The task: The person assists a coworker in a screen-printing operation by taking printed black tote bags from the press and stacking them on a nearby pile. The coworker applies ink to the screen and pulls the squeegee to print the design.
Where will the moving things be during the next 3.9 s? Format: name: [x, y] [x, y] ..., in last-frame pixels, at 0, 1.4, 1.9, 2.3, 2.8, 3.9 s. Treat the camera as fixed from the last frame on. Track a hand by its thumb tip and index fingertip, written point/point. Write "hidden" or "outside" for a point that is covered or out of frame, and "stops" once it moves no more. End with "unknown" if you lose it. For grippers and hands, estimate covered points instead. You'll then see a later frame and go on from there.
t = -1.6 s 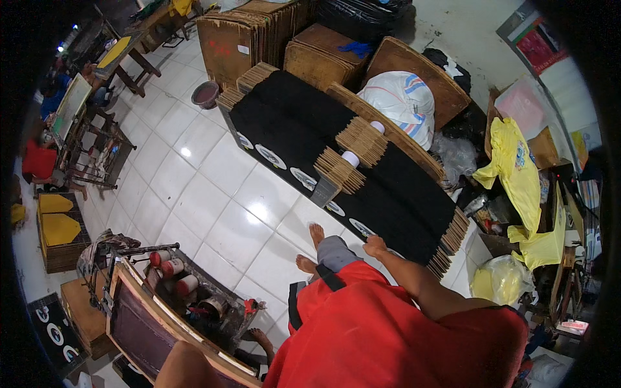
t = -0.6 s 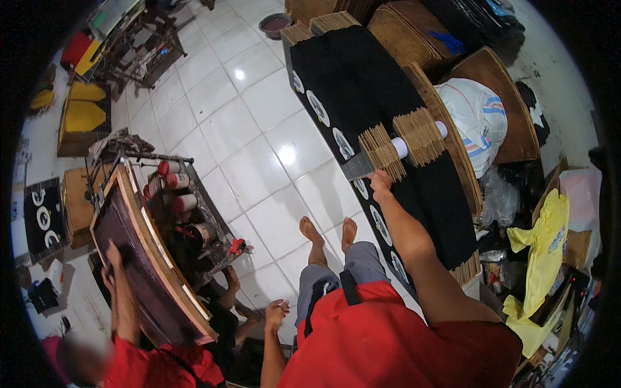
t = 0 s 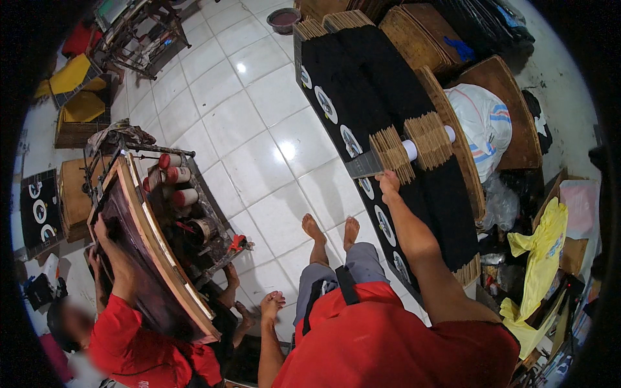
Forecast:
left hand: [280, 293]/[279, 293] [304, 279]/[304, 281] [306, 280]/[306, 282] [301, 283]/[303, 288] [270, 272]/[272, 276] [237, 302]/[236, 304]
right hand: [377, 176]/[385, 171] [379, 220]/[378, 218] [385, 225]/[385, 229] [375, 213]/[373, 216] [338, 211]/[336, 209] [304, 222]/[302, 217]

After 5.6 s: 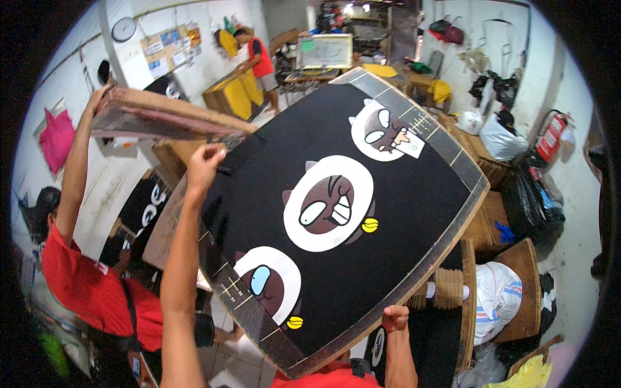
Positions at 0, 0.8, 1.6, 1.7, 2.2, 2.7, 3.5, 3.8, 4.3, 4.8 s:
board with black cat-print fabric: [330, 209] [340, 301] [316, 340] [317, 343] [320, 365] [325, 363] [318, 349] [327, 344] [342, 360] [351, 358]
left hand: [227, 153]/[222, 149] [357, 214]/[319, 187] [315, 349]/[306, 323] [317, 353]/[310, 327] [320, 368]/[316, 343] [330, 368]/[326, 342] [327, 371]/[331, 355] [321, 340]/[331, 323] [236, 359]/[233, 352] [249, 351]/[246, 346]
right hand: [388, 310]/[393, 315] [311, 378]/[316, 368] [333, 385]/[329, 381] [331, 387]/[328, 382] outside outside [326, 378]/[333, 377] [329, 366]/[335, 362] [338, 378]/[342, 376] [350, 379]/[353, 378]

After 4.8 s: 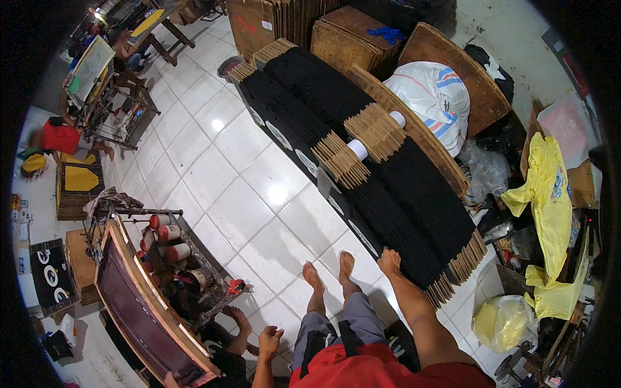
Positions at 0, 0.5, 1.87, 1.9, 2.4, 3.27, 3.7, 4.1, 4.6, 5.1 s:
left hand: [282, 331]/[276, 330] [283, 346]/[278, 346] [252, 298]/[253, 302] [252, 297]/[253, 301] [259, 280]/[264, 285] [259, 273]/[267, 280] [260, 279]/[268, 284] [269, 281]/[274, 287] stops
right hand: [385, 256]/[386, 252] [387, 256]/[389, 252] [363, 269]/[368, 270] [362, 268]/[367, 268] [333, 189]/[332, 191] [304, 182]/[306, 186] [294, 181]/[294, 183] [301, 190]/[306, 194] [296, 186]/[296, 188] [297, 185]/[298, 188]

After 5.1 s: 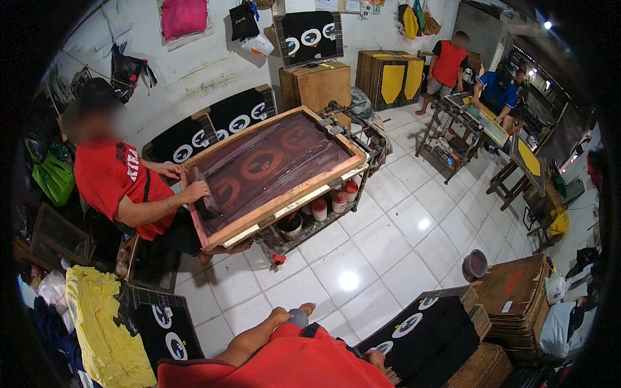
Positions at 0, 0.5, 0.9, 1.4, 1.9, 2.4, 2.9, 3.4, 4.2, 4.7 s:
board with black cat-print fabric: hidden hidden hidden hidden hidden [263, 194] [262, 165] [264, 152] [259, 148] [277, 143]
left hand: [294, 317]/[286, 318] [294, 317]/[287, 318] [294, 317]/[287, 319] [293, 318]/[286, 319] [287, 318]/[282, 318] [289, 316]/[283, 317] [220, 246]/[222, 250] [213, 229]/[208, 236] [215, 126]/[217, 126] [254, 49]/[259, 57]
right hand: [368, 353]/[366, 353] [369, 352]/[367, 352] [370, 353]/[367, 352] [367, 354]/[364, 354] [363, 355]/[360, 356] [356, 360]/[355, 360] [342, 304]/[340, 303] [300, 187]/[295, 186] [242, 219]/[247, 218] [207, 237]/[213, 236]

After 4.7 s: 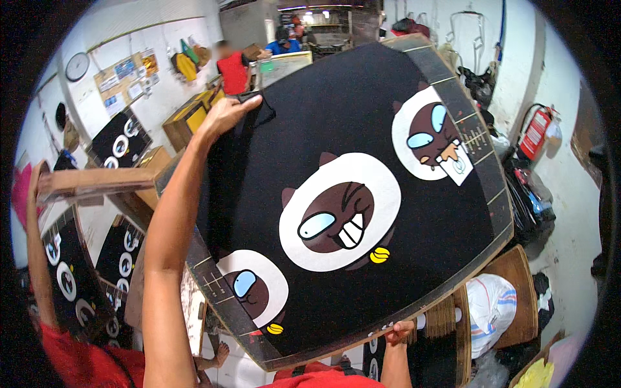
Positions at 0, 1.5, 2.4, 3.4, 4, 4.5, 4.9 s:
board with black cat-print fabric: [340, 211] [298, 319] [304, 315] [316, 321] [338, 303] [345, 279] [346, 279]
left hand: [259, 102]/[242, 116] [291, 317]/[273, 294] [308, 310]/[292, 286] [257, 333]/[255, 322] [251, 336]/[250, 338] [248, 366]/[247, 369] [253, 353]/[252, 356]
right hand: [393, 325]/[395, 318] [325, 360]/[320, 356] [342, 387]/[348, 379] [326, 323]/[329, 322] [352, 307]/[355, 306] [356, 283]/[359, 281] [358, 283]/[361, 281]

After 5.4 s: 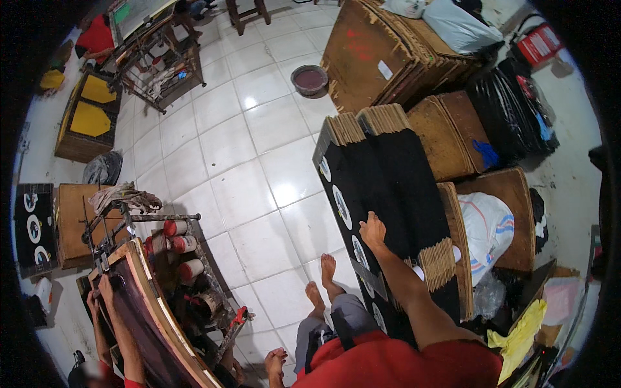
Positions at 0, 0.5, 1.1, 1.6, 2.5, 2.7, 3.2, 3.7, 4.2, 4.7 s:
board with black cat-print fabric: hidden hidden hidden hidden hidden hidden hidden [178, 364] [143, 358] [132, 375]
left hand: [281, 349]/[281, 350] [260, 340]/[262, 339] [250, 339]/[250, 338] [258, 348]/[259, 349] [288, 368]/[288, 368] [296, 373]/[298, 374] [305, 374]/[304, 376] [288, 380]/[291, 380] outside outside
right hand: [364, 224]/[371, 217] [386, 297]/[387, 291] [381, 302]/[384, 293] [364, 317]/[370, 306] [365, 325]/[368, 318] [369, 329]/[373, 325] [377, 323]/[377, 323] [365, 314]/[363, 310] [281, 345]/[279, 337] [169, 354]/[164, 350]

